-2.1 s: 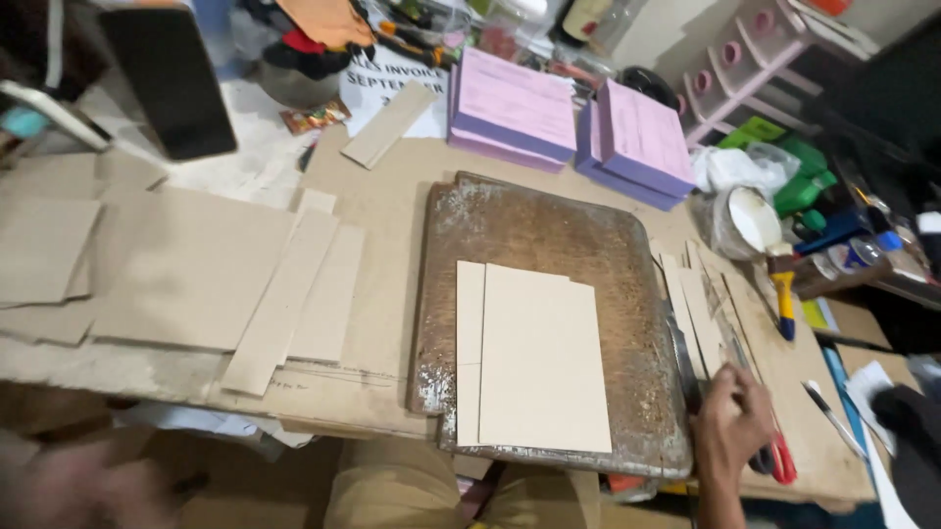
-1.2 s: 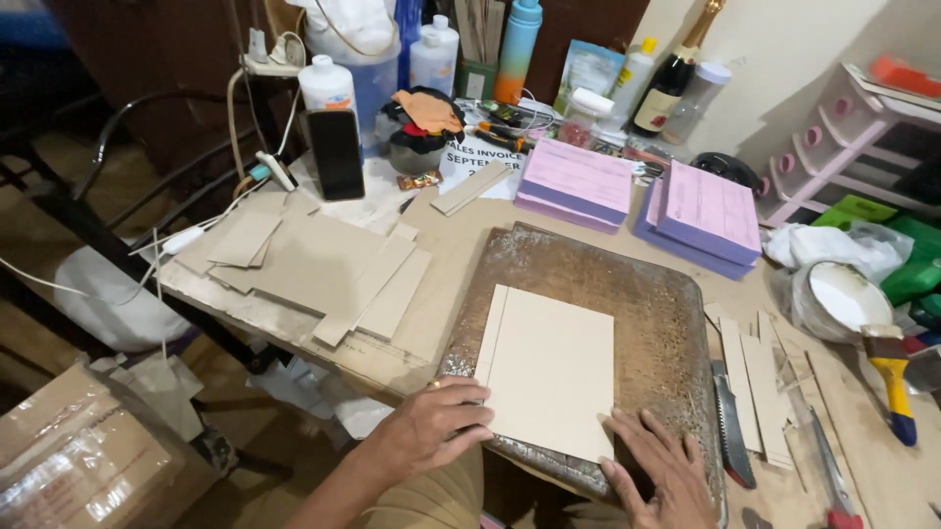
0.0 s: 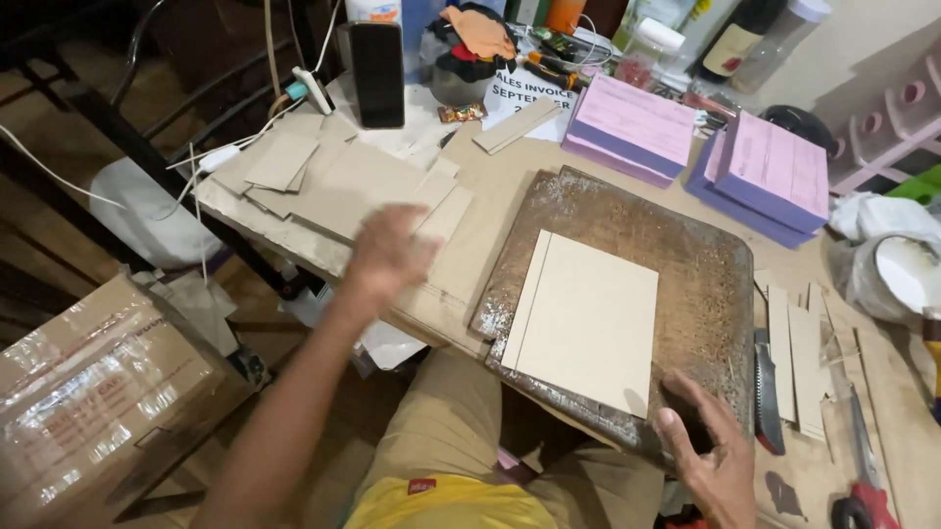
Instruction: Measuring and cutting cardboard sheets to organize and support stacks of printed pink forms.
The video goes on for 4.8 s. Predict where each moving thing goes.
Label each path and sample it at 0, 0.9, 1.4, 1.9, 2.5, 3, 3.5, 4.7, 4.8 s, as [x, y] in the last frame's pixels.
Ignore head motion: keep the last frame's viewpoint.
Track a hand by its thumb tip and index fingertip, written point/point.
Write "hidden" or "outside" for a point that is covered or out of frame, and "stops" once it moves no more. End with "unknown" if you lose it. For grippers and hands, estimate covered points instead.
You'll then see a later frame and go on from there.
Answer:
stack of pink printed forms: [634, 126] [631, 127] [626, 116] [676, 111] [769, 380] [638, 373] [623, 327] [615, 317] [615, 317]
left hand: [440, 245]/[429, 211] [588, 139]/[593, 103] [593, 84]/[574, 100] [681, 71]/[670, 75] [570, 311]/[624, 299] [588, 292]/[611, 290] [534, 245]/[535, 187] [522, 367]/[524, 320] [522, 367]/[524, 319]
right hand: [664, 413]/[674, 372] [652, 466]/[668, 433] unknown

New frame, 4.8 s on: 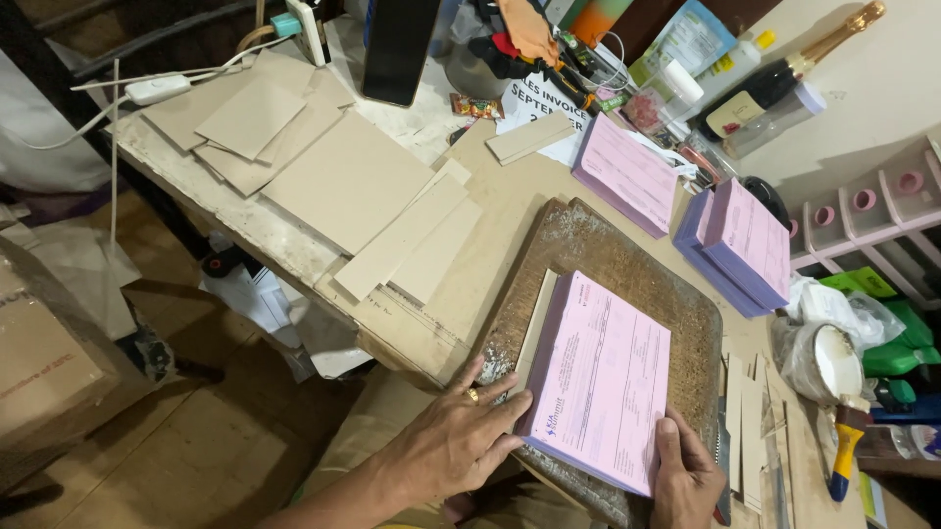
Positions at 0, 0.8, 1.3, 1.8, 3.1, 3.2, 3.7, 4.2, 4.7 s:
stack of pink printed forms: [601, 381] [599, 383] [598, 383] [588, 371] [575, 325] [574, 341] [598, 374] stops
pen-marked cardboard strip: [753, 438] [753, 438] [753, 438] [753, 438] [753, 438] [753, 438] [753, 438] [761, 428] [816, 462]
left hand: [521, 447]/[531, 392] [528, 445]/[532, 391] [568, 342]/[549, 306] [563, 360]/[555, 294] [511, 332]/[533, 292] [519, 340]/[537, 289] [549, 395]/[561, 341] [526, 402]/[547, 332] [719, 525]/[764, 509]
right hand: [663, 424]/[668, 409] [668, 408]/[663, 400] [669, 364]/[667, 346] [654, 412]/[664, 395] [679, 466]/[686, 445] outside/[708, 503] outside [775, 494]/[786, 484] outside

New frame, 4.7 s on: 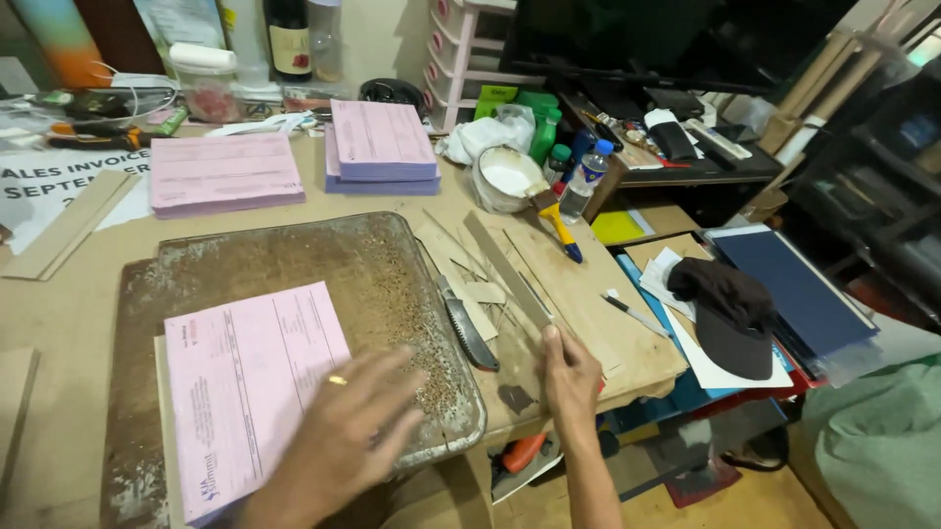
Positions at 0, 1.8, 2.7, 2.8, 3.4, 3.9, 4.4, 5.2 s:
stack of pink printed forms: [253, 394] [253, 394] [271, 381] [269, 381] [267, 374] stops
pen-marked cardboard strip: [509, 273] [138, 337] [192, 351] [188, 351] [186, 354] [178, 365] [171, 371] [164, 370]
black and clear pen: [634, 314] [514, 331] [330, 336] [328, 336] [252, 359] [178, 382] [168, 386] [160, 385]
left hand: [415, 419]/[424, 377] [94, 389]/[116, 371] [170, 419]/[181, 382] [171, 419]/[180, 381] [170, 419]/[179, 384] [163, 424]/[172, 391] [161, 422]/[169, 402] [159, 422]/[164, 416]
right hand: [551, 331]/[536, 343] [520, 320]/[513, 316] [335, 338]/[333, 329] [334, 340]/[331, 328] [303, 406]/[267, 354] [253, 386]/[220, 383] [250, 394]/[219, 390] [245, 395]/[216, 395]

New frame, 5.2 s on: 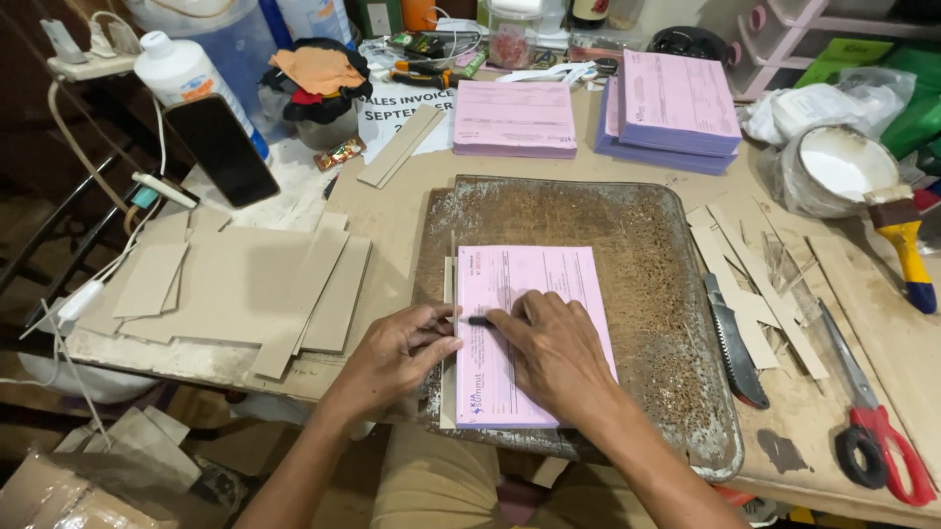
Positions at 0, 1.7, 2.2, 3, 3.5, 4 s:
pen-marked cardboard strip: [454, 294] [535, 353] [604, 384] stops
black and clear pen: [481, 320] hidden outside stops
left hand: [458, 344]/[457, 338] [463, 404]/[505, 426] [428, 353]/[448, 334] [497, 341]/[471, 303] [489, 327]/[449, 294] [498, 296]/[500, 294]

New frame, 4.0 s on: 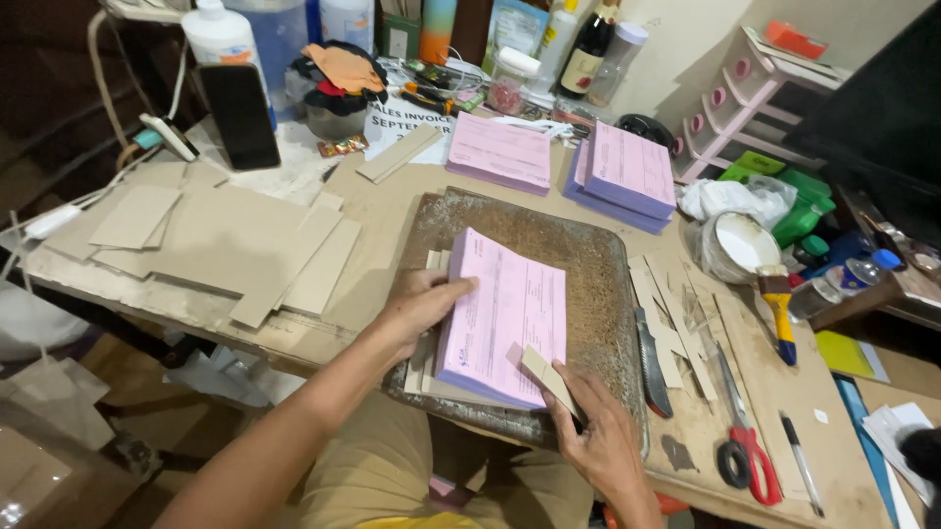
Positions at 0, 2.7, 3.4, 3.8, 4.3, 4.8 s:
stack of pink printed forms: [503, 319] [654, 144] [638, 164] stops
pen-marked cardboard strip: [548, 379] [599, 380] [577, 409] [549, 392] [561, 393] [558, 388]
black and clear pen: [801, 461] [801, 461] [801, 461] [724, 473] [605, 490] [568, 457]
left hand: [474, 288]/[473, 289] [652, 170]/[596, 169] [528, 416]/[533, 389] [495, 399]/[495, 391] [487, 393]/[497, 388] [487, 385]/[496, 383]
right hand: [552, 401]/[557, 361] [600, 388]/[620, 363] [627, 428]/[633, 384] [805, 432]/[816, 413] [575, 460]/[573, 430] [526, 421]/[534, 411]

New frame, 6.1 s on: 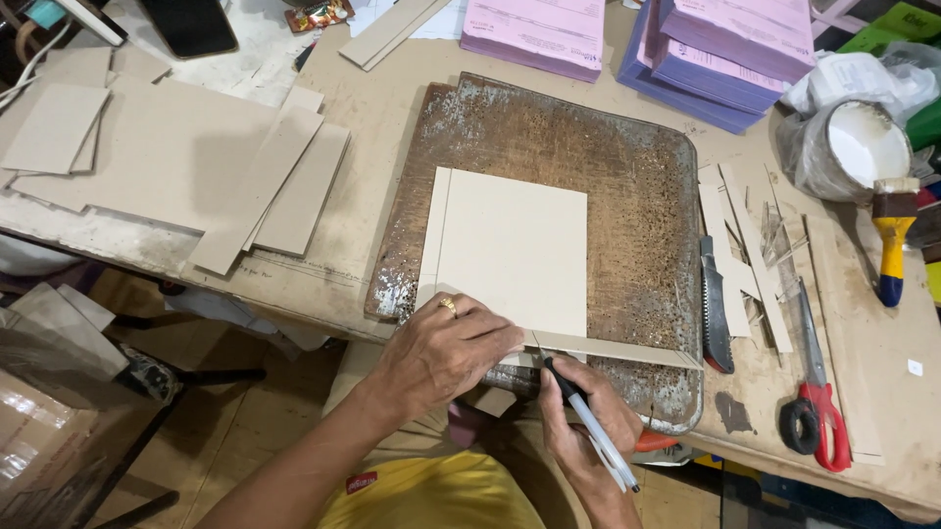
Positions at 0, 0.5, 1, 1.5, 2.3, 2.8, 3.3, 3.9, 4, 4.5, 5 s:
pen-marked cardboard strip: [600, 348] [599, 348] [598, 349] [597, 348] [602, 386] [634, 330] [528, 307] [544, 333] [605, 329] [678, 309] [588, 280]
black and clear pen: [591, 425] [590, 425] [591, 425] [591, 432] [859, 354] stops
plain cardboard strip: [297, 157] [297, 157] [297, 157] [297, 157] [297, 157] hidden hidden [212, 104] [242, 57] [568, 212] [564, 212]
left hand: [507, 340]/[519, 339] [508, 340]/[519, 339] [510, 338]/[518, 337] [508, 337]/[518, 338] [519, 365]/[519, 362] [421, 319]/[415, 264] [307, 198]/[262, 154] [218, 169]/[219, 163] [274, 176]/[262, 135] [557, 239]/[551, 159] [552, 292]/[559, 254]
right hand: [546, 372]/[555, 362] [544, 372]/[556, 362] [543, 374]/[554, 364] [544, 379]/[552, 370] [659, 409]/[684, 351] [628, 353]/[624, 326] [559, 346]/[550, 300] [527, 364]/[556, 283] [621, 341]/[633, 282] [681, 337]/[687, 295] [598, 296]/[590, 273]

